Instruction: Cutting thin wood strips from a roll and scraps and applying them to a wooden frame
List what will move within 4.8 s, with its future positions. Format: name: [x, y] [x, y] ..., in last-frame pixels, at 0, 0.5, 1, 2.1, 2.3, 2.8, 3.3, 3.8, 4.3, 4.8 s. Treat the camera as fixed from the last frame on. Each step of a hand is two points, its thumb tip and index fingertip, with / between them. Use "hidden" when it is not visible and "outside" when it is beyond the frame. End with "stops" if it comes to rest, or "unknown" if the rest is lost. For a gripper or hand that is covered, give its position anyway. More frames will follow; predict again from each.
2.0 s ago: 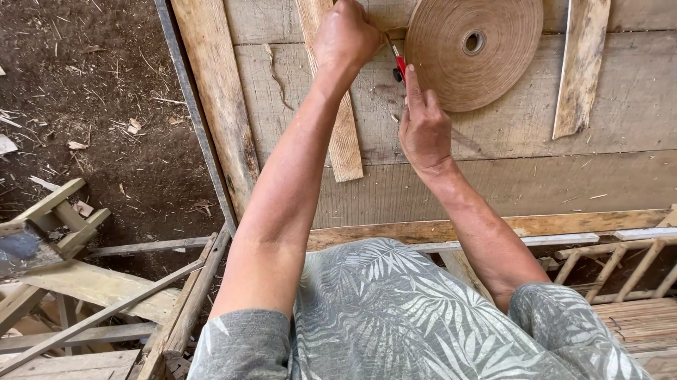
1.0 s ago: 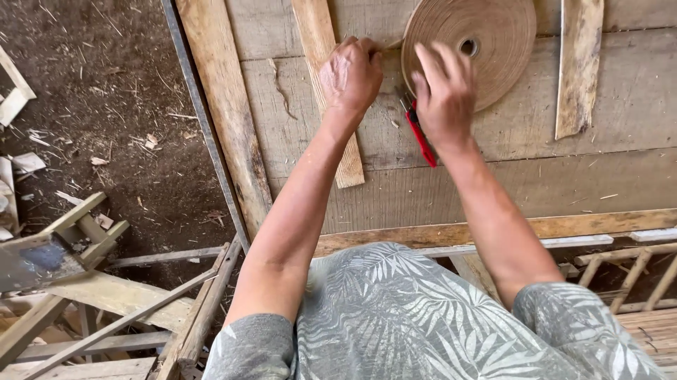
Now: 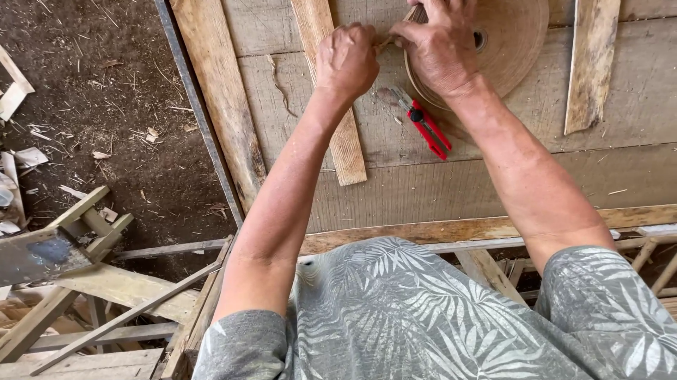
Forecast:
large roll of brown tape: [479, 40] [476, 39] [498, 48] stops
short strip of brown tape: [383, 42] [372, 49] [329, 176] outside hidden hidden hidden hidden hidden [286, 120]
left hand: [374, 40]/[374, 47] [368, 56]/[368, 60] [333, 181]/[332, 176] outside outside outside outside outside outside [240, 198]/[244, 176]
right hand: [389, 27]/[394, 32] [390, 43]/[398, 25] [340, 165]/[334, 164] outside outside outside outside outside outside [303, 131]/[303, 132]

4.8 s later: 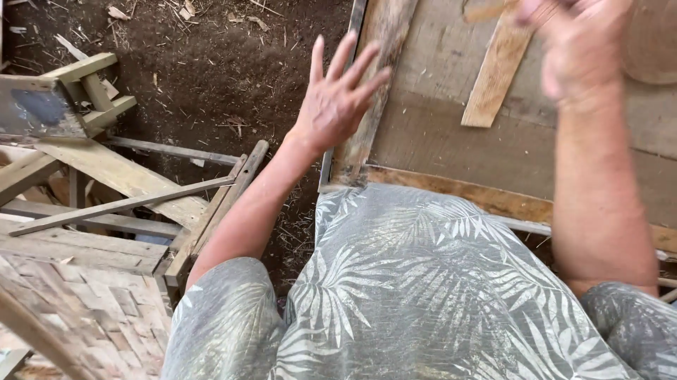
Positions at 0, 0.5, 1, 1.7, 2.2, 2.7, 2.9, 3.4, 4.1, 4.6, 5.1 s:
short strip of brown tape: [489, 11] [392, 168] [356, 169] [345, 176] [357, 147] [358, 142] [361, 145] [346, 157] [347, 156] [351, 158] [342, 162]
left hand: [366, 98]/[391, 69] [351, 146]/[375, 121] [336, 149]/[363, 130] [348, 165]/[348, 128] [323, 169]/[342, 161] [329, 171]/[343, 161] [330, 174]/[341, 162] [332, 171]/[331, 174] [333, 170]/[336, 159] [332, 173]/[336, 158] [327, 175]/[335, 159]
right hand: [499, 34]/[506, 34] [404, 164]/[403, 162] [368, 177]/[370, 177] [351, 178]/[353, 176] [371, 147]/[373, 145] [370, 144]/[372, 141] [373, 150]/[376, 149] [358, 161]/[362, 159] [355, 159]/[360, 158] [358, 172]/[362, 168] [347, 189]/[343, 168]

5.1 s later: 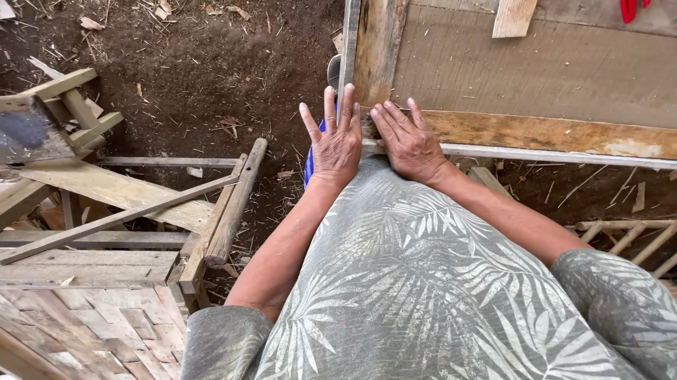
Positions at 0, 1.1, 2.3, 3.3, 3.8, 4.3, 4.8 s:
left hand: [352, 126]/[359, 105] [358, 130]/[359, 102] outside outside outside outside [395, 41]/outside
right hand: [376, 139]/[370, 112] [393, 128]/[385, 101] [444, 95]/[461, 54] [463, 44]/outside [470, 60]/[471, 27] [468, 144]/[451, 148] [457, 175]/[438, 177]

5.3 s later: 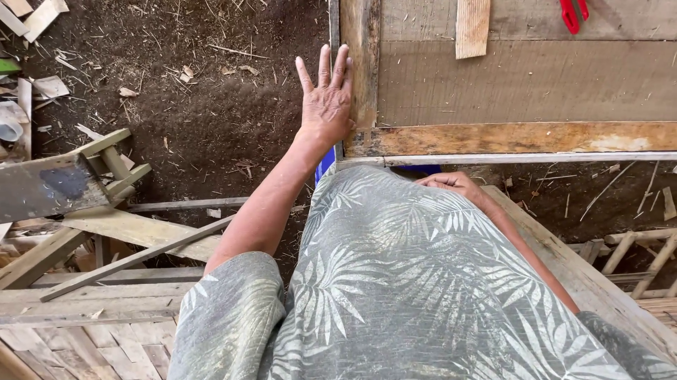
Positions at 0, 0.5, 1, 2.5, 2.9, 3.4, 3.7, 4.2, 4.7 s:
left hand: [357, 121]/[353, 60] [353, 130]/[351, 63] [405, 141]/[425, 105] [441, 154]/[465, 123] [415, 141]/[381, 123] [404, 140]/[358, 127] [404, 139]/[361, 124] [455, 126]/[434, 95] [471, 118]/[443, 87]
right hand: [430, 183]/[415, 186] [425, 187]/[415, 188] [509, 157]/[508, 148] [662, 143]/outside [666, 140]/outside [661, 139]/outside [663, 142]/outside [663, 130]/[676, 122] [652, 132]/[673, 121]

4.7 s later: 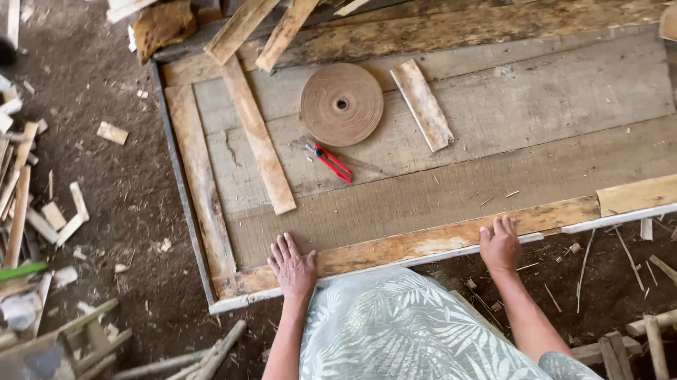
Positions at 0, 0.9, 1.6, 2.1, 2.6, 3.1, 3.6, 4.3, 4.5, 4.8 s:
large roll of brown tape: [341, 104] [341, 104] [345, 106] [373, 113] [399, 105] [417, 98] [438, 113] [568, 84] [570, 86] [563, 96]
red utility knife: [330, 160] [330, 160] [369, 180] [447, 127] [454, 117] [458, 113] [496, 115] [617, 95] [618, 103] [619, 115]
short wide wood veneer scrap: [422, 104] [422, 104] [422, 104] [427, 104] [436, 99] [439, 98] [470, 90] [581, 97] hidden hidden
left hand: [315, 253]/[286, 236] [313, 163]/[291, 143] [329, 118]/[301, 91] [345, 121]/[316, 106] [370, 118]/[340, 129] [383, 121]/[372, 127] [407, 146]/[398, 147] [511, 106]/[507, 113] [538, 120]/[502, 106] [536, 138]/[506, 121]
right hand: [483, 229]/[495, 217] [371, 179]/[371, 162] [380, 192]/[375, 183] [442, 139]/[451, 133] [444, 136]/[456, 131] [445, 130]/[452, 126] [472, 128]/[480, 128] [601, 103]/[604, 103] [629, 108]/[640, 102] [594, 122]/[602, 116]

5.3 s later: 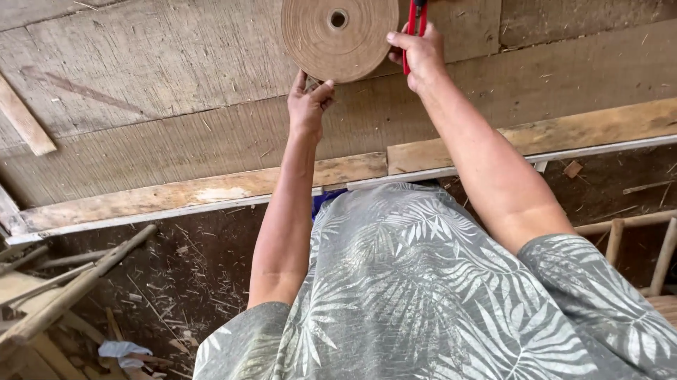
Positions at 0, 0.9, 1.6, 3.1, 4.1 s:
large roll of brown tape: [338, 21] [390, 25] stops
red utility knife: [416, 23] [456, 8] [386, 78] [352, 81] [345, 85]
left hand: [331, 80]/[317, 61] [331, 92]/[338, 91] [312, 90]/[322, 98] [319, 77]/[307, 88] [319, 73]/[306, 89]
right hand: [389, 34]/[406, 27] [434, 21]/[444, 14] [388, 87]/[387, 79] [362, 93]/[353, 70] [359, 98]/[349, 76]

